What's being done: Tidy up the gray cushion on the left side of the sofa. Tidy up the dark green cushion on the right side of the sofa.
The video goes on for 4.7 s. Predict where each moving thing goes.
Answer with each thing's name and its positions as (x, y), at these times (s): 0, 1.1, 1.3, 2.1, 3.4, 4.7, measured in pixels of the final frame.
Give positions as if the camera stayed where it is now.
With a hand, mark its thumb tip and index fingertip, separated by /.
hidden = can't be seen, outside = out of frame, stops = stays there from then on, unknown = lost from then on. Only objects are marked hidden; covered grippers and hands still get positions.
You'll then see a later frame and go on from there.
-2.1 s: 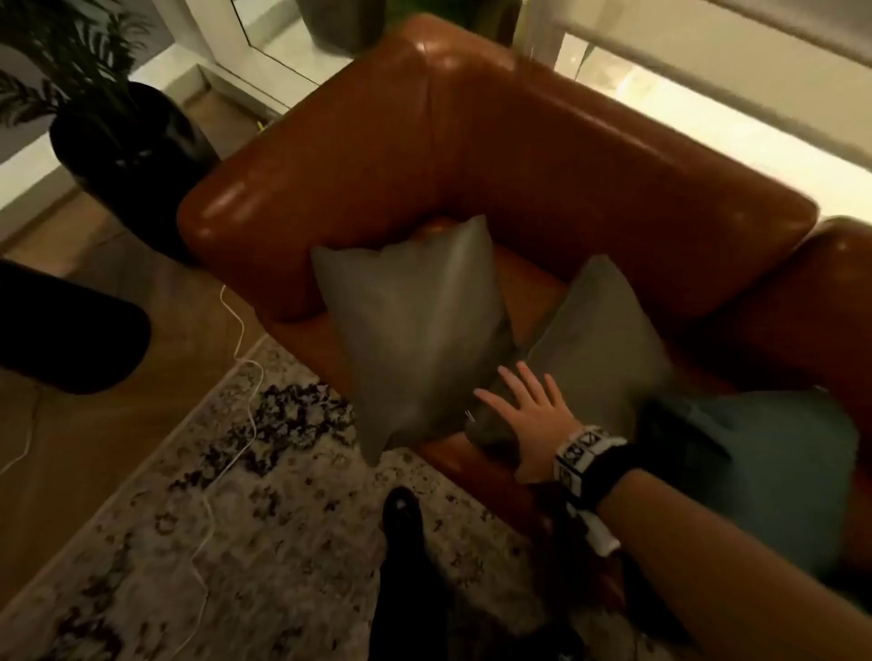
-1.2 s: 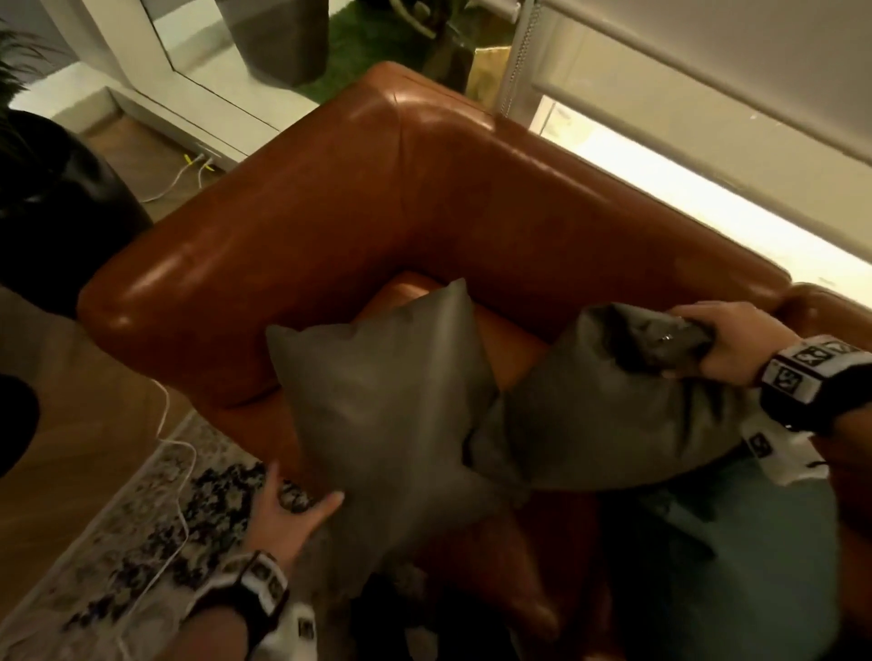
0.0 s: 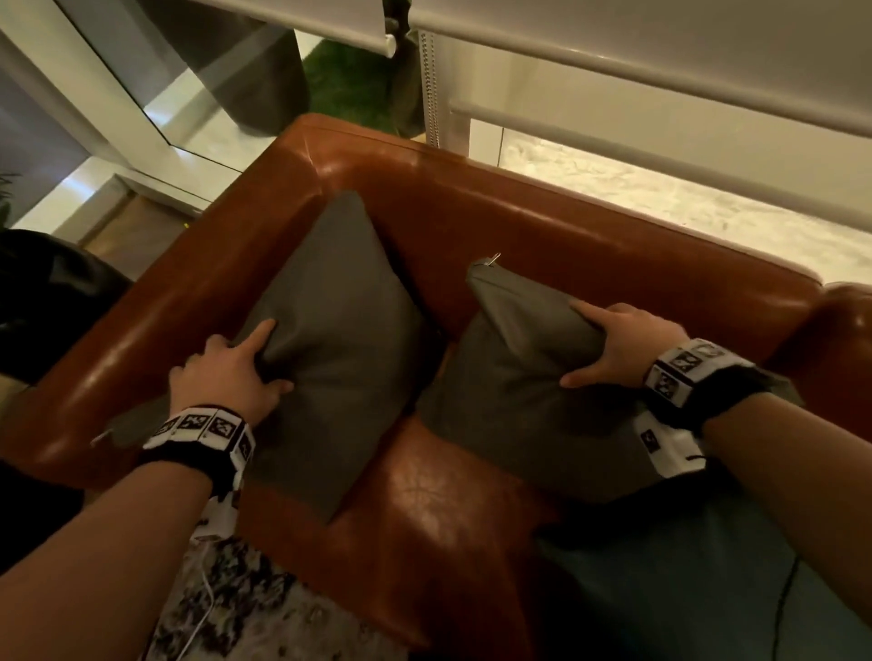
gray cushion: (327, 361) (349, 391) (349, 391) hidden hidden hidden
gray cushion: (559, 395) (511, 376) (511, 376) (511, 376) hidden hidden
dark green cushion: (695, 579) (695, 579) (695, 579) (789, 652) outside outside
left hand: (293, 380)/(268, 315) (419, 538)/(422, 491) (535, 624)/(544, 601) (832, 641)/(741, 565) outside outside
right hand: (556, 380)/(570, 299) (562, 492)/(563, 428) outside/(661, 625) outside outside outside

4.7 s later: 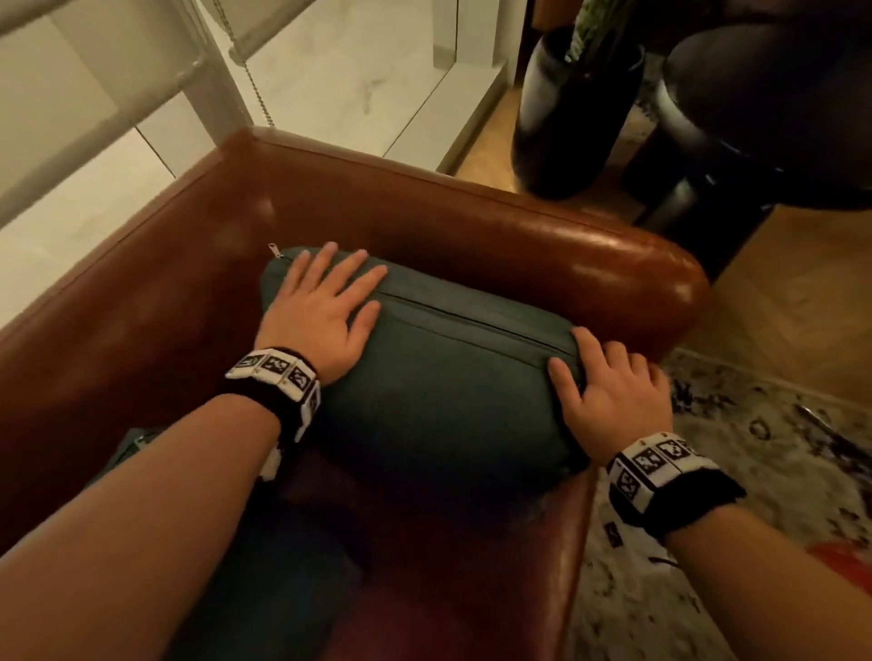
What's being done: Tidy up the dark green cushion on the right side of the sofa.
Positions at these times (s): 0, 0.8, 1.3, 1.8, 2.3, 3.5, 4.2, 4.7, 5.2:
dark green cushion: (436, 382) (452, 401) (453, 405) (451, 409) (445, 392) (433, 393) (442, 382) (447, 375) (435, 392)
left hand: (375, 307)/(381, 272) (293, 333)/(297, 305) (265, 322)/(275, 315) (444, 385)/(457, 323) (362, 319)/(359, 268) (341, 423)/(310, 397) (328, 378)/(284, 347) (404, 325)/(404, 277) (395, 326)/(398, 279)
right hand: (554, 363)/(574, 335) (643, 397)/(609, 392) (659, 405)/(646, 397) (533, 413)/(561, 358) (510, 374)/(546, 313) (475, 369)/(475, 314) (471, 367)/(470, 314) (475, 528)/(429, 505) (416, 441)/(406, 388)

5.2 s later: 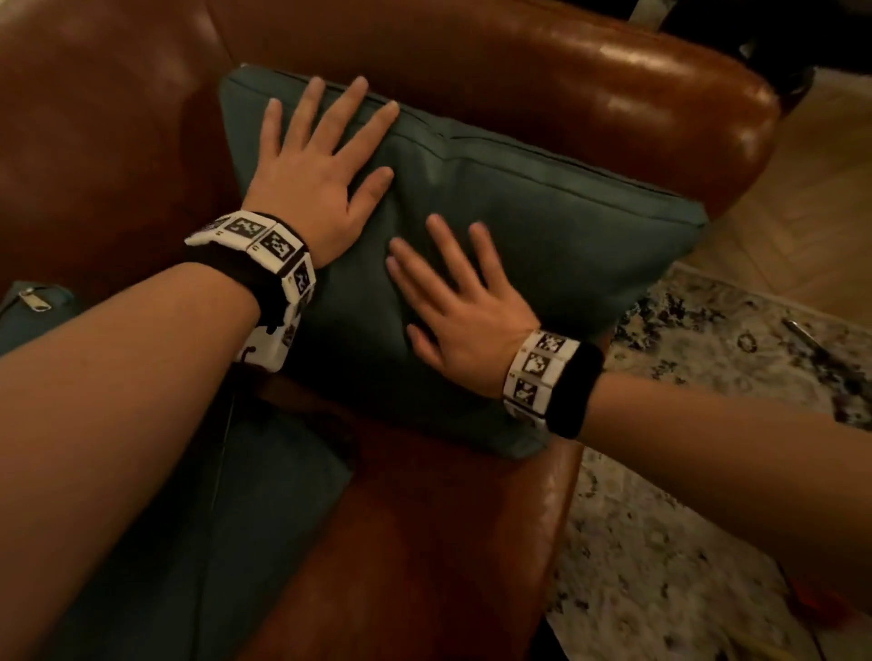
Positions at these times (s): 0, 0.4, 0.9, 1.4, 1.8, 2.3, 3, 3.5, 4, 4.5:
dark green cushion: (439, 259) (454, 255) (459, 269) (443, 267) (426, 273) (446, 264) (451, 270) (448, 268) (438, 275) (440, 276)
left hand: (386, 170)/(388, 106) (397, 166)/(398, 100) (453, 266)/(466, 204) (453, 276)/(452, 208) (395, 366)/(359, 329) (393, 194)/(409, 134) (415, 145)/(405, 111) (405, 104)/(401, 121) (398, 112)/(397, 122) (262, 84)/(279, 93)
right hand: (415, 321)/(401, 257) (407, 389)/(372, 339) (535, 302)/(532, 237) (537, 365)/(500, 327) (544, 222)/(546, 154) (522, 203)/(536, 153) (539, 180)/(559, 166) (560, 166)/(574, 187) (551, 165)/(553, 172) (666, 219)/(669, 239)

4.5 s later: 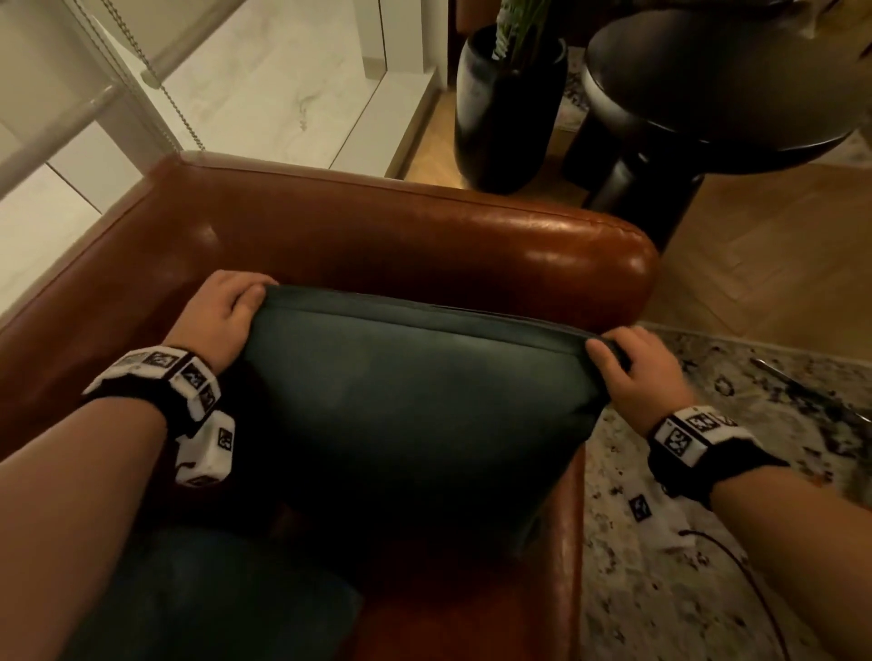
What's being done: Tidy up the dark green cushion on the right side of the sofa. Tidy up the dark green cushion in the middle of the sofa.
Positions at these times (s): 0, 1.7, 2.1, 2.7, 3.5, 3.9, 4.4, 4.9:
dark green cushion: (416, 416) (422, 409) (424, 411) (420, 415) (421, 406) (433, 418) outside outside
dark green cushion: (211, 600) (211, 600) (211, 600) (211, 600) (211, 600) (211, 600) outside outside
left hand: (261, 291)/(274, 290) (240, 365)/(223, 368) (248, 373)/(248, 376) (250, 388)/(243, 395) (293, 467)/(269, 446) (232, 391)/(227, 378) outside outside
right hand: (586, 342)/(595, 353) (603, 401)/(587, 397) (580, 436)/(578, 423) (586, 452)/(569, 439) (546, 506)/(543, 493) (525, 531)/(524, 548) (114, 593)/(143, 530) (5, 604)/(62, 577)

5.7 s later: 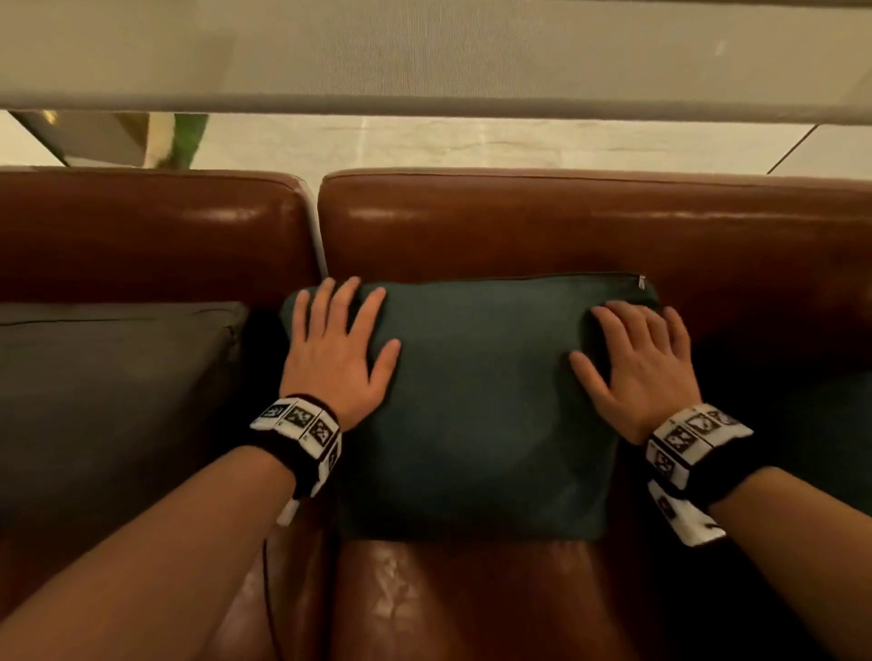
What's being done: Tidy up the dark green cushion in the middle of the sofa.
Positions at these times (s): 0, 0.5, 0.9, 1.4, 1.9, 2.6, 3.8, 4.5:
dark green cushion: (477, 405) (473, 411) (476, 406) (468, 411) (471, 405) (474, 406) (477, 380) (477, 375)
left hand: (390, 340)/(373, 292) (404, 305)/(394, 301) (345, 304)/(342, 309) (457, 301)/(443, 302) (329, 292)/(307, 288) (314, 351)/(325, 363) (362, 402)/(352, 345) (375, 524)/(342, 508)
right hand: (575, 349)/(593, 307) (497, 301)/(509, 310) (596, 296)/(608, 311) (526, 300)/(526, 299) (628, 282)/(641, 280) (631, 349)/(620, 357) (495, 553)/(463, 534) (528, 381)/(531, 324)

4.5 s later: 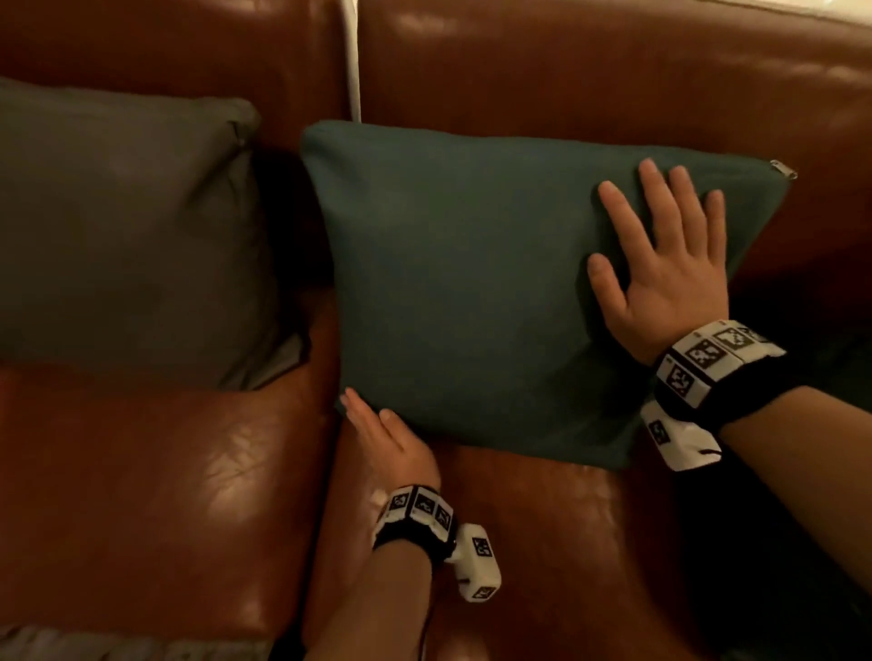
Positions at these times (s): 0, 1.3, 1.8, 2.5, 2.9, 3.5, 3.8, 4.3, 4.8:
dark green cushion: (511, 286) (519, 285) (516, 288) (522, 283) (506, 289) (516, 282) (514, 292) (512, 291) (538, 298)
left hand: (383, 409)/(349, 389) (347, 206)/(314, 150) (324, 121)/(320, 179) (292, 125)/(297, 166) (321, 223)/(329, 213) (316, 212)/(326, 225) (342, 294)/(343, 283) (348, 371)/(347, 358) (302, 399)/(313, 397)
right hand: (594, 256)/(613, 183) (689, 370)/(715, 354) (809, 177)/(744, 219) outside/(805, 202) (719, 248)/(714, 252) (742, 273)/(722, 282) (687, 331)/(680, 326) (651, 389)/(646, 385) (666, 413)/(631, 410)

